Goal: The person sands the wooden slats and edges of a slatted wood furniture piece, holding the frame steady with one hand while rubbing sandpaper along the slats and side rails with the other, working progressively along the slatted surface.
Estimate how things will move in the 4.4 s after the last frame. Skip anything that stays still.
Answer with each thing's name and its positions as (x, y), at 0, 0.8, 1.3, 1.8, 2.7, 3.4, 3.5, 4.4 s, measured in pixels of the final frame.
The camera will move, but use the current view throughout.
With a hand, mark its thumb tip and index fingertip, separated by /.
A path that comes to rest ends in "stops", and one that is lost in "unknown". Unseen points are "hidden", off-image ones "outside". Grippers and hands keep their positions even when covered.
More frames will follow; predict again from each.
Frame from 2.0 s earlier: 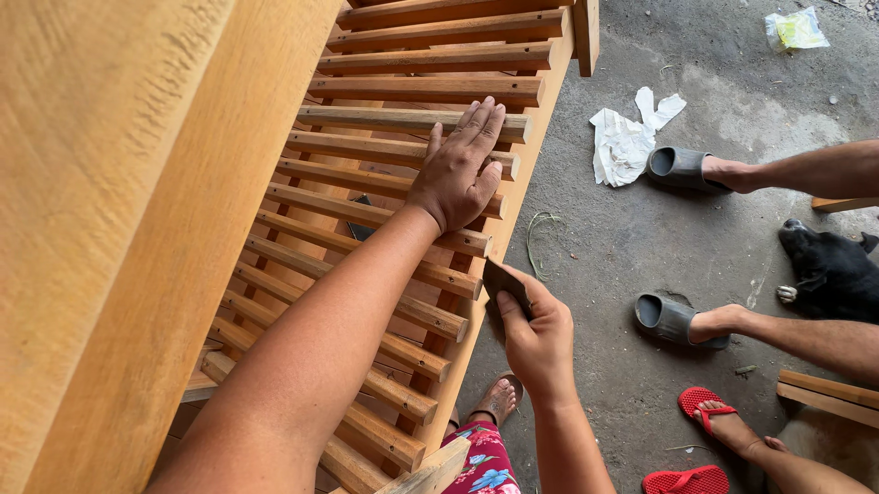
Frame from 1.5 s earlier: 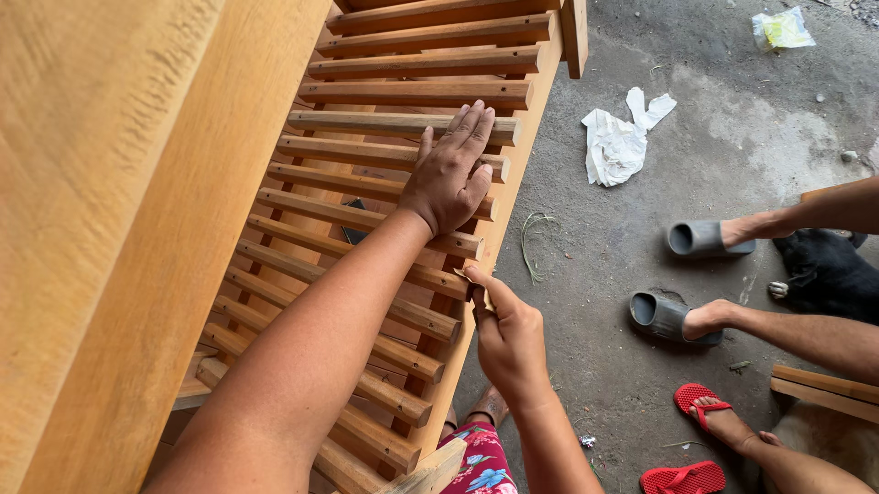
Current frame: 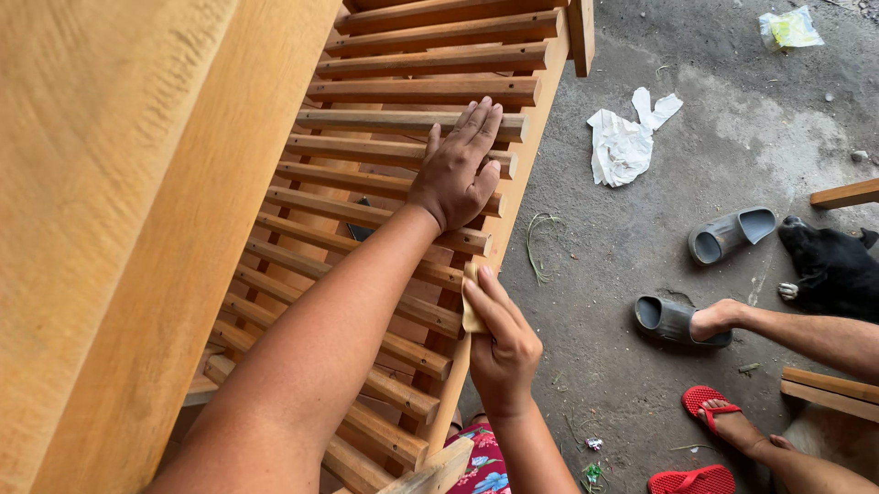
dark sandpaper piece with tan backing: (472, 299) (485, 300) (478, 320) (487, 325) (489, 326) (482, 320) (480, 311) (484, 301)
right hand: (484, 313)/(473, 285) (487, 310)/(479, 286) (488, 321)/(476, 298) (492, 288)/(485, 289) (500, 297)/(510, 294) (481, 313)/(475, 310) (477, 313)/(476, 310) (485, 304)/(489, 296)

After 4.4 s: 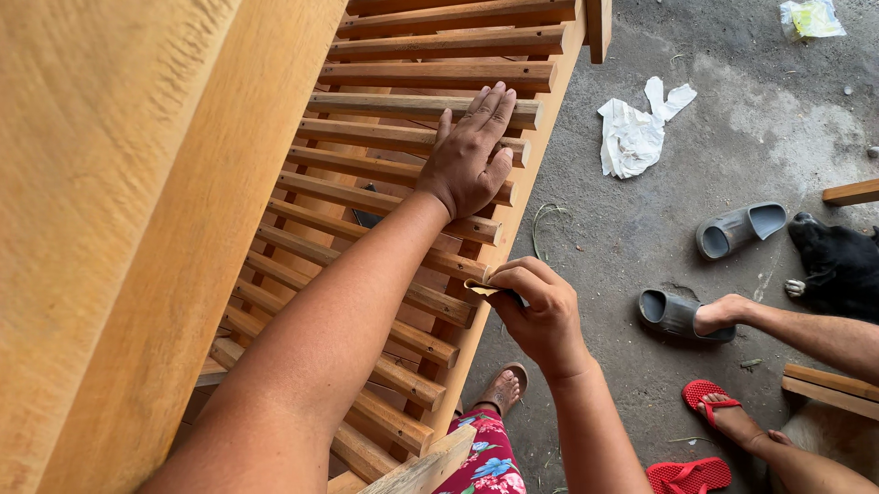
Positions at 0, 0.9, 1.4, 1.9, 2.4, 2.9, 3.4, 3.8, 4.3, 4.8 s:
dark sandpaper piece with tan backing: (490, 291) (479, 294) (477, 294) (481, 286) (485, 282) (498, 300) (487, 314) (497, 297) (498, 301) (497, 306)
right hand: (491, 293)/(496, 285) (489, 297)/(496, 287) (484, 296)/(487, 284) (482, 295)/(494, 282) (480, 292)/(494, 275) (501, 281)/(504, 261) (481, 287)/(491, 280) stops

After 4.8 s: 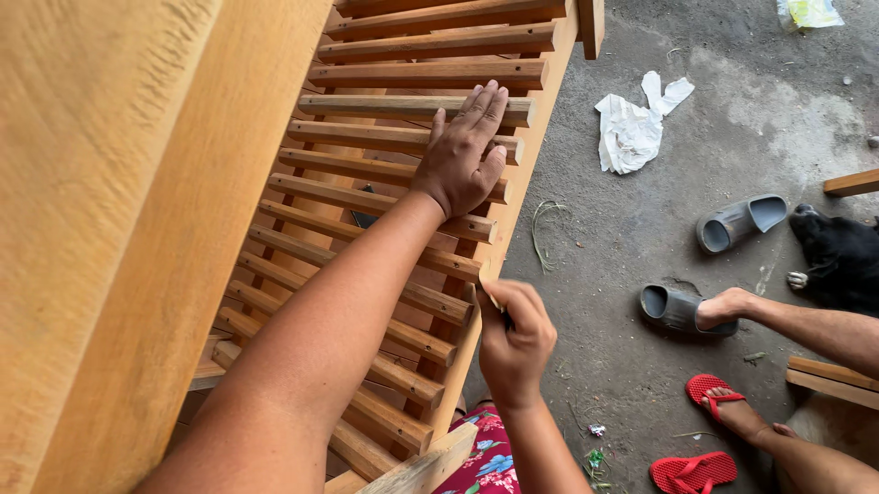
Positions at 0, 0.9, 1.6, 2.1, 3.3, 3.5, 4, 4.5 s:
dark sandpaper piece with tan backing: (494, 305) (476, 311) (467, 293) (462, 306) (478, 293) (506, 317) (494, 331) (476, 312)
left hand: (500, 151)/(502, 87) (501, 150)/(505, 89) (448, 222)/(424, 174) (462, 214)/(452, 228) (463, 216)/(457, 238) (462, 217)/(456, 240) (460, 216)/(453, 238) (456, 218)/(447, 239)
right hand: (485, 280)/(490, 275) (486, 327)/(474, 297) (462, 290)/(469, 262) (461, 288)/(470, 262) (484, 313)/(478, 280) (507, 322)/(504, 292) (496, 335)/(489, 295) (475, 329)/(476, 289)

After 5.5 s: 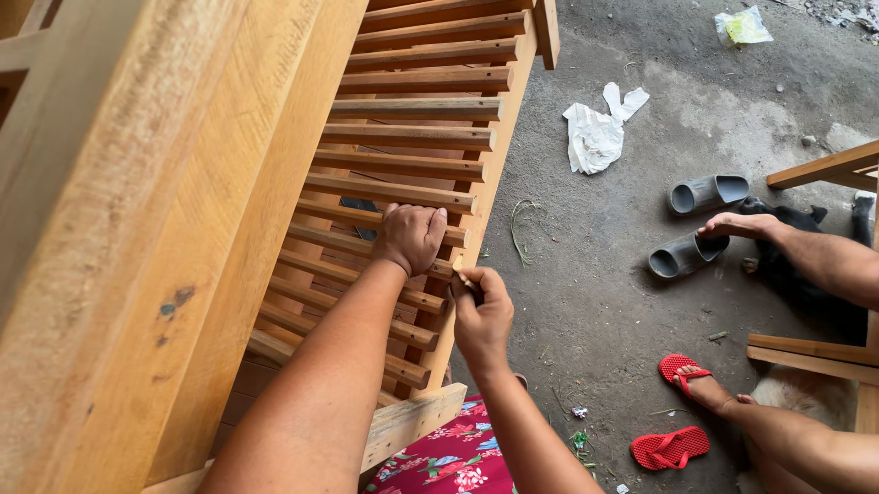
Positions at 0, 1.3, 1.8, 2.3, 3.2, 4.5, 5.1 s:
dark sandpaper piece with tan backing: (467, 285) (465, 290) (457, 311) (468, 281) (468, 312) (430, 303) (437, 305)
right hand: (456, 275)/(458, 274) (465, 265)/(462, 265) (456, 272)/(457, 274) (469, 284)/(482, 249) (447, 326)/(433, 294) stops

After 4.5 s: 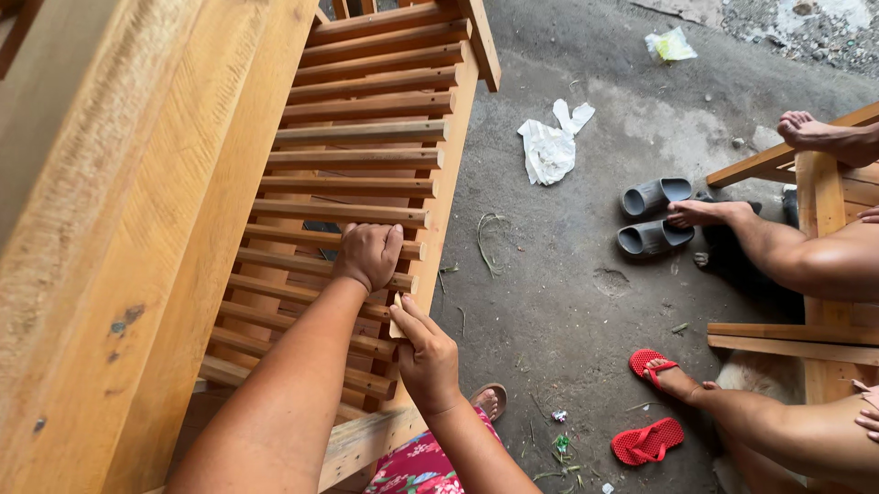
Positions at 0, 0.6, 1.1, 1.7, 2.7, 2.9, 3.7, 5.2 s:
dark sandpaper piece with tan backing: (397, 320) (404, 321) (406, 329) (413, 318) (410, 331) (414, 328) (422, 340) (407, 325)
right hand: (410, 341)/(396, 312) (417, 341)/(399, 315) (416, 335)/(401, 312) (413, 320)/(413, 314) (408, 319)/(409, 316) (410, 317)/(412, 316) (425, 320)/(421, 319) (404, 331)/(411, 293)

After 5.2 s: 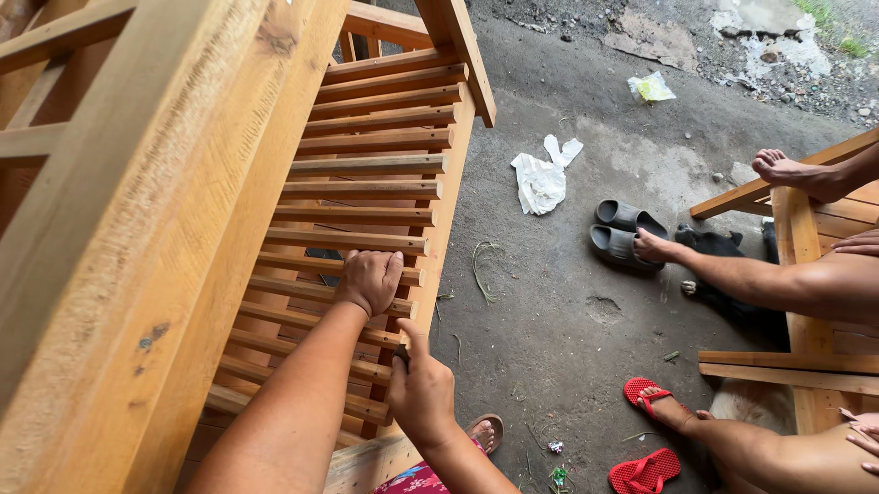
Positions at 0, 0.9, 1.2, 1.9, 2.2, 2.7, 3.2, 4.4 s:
dark sandpaper piece with tan backing: (402, 353) (408, 355) (412, 358) (402, 351) (417, 366) (420, 376) (420, 378) (406, 394)
right hand: (400, 358)/(407, 320) (409, 353)/(424, 326) (410, 353)/(427, 327) (410, 357)/(400, 337) (433, 382)/(419, 359) (424, 377)/(423, 344) (422, 388)/(416, 363) (409, 382)/(403, 362)

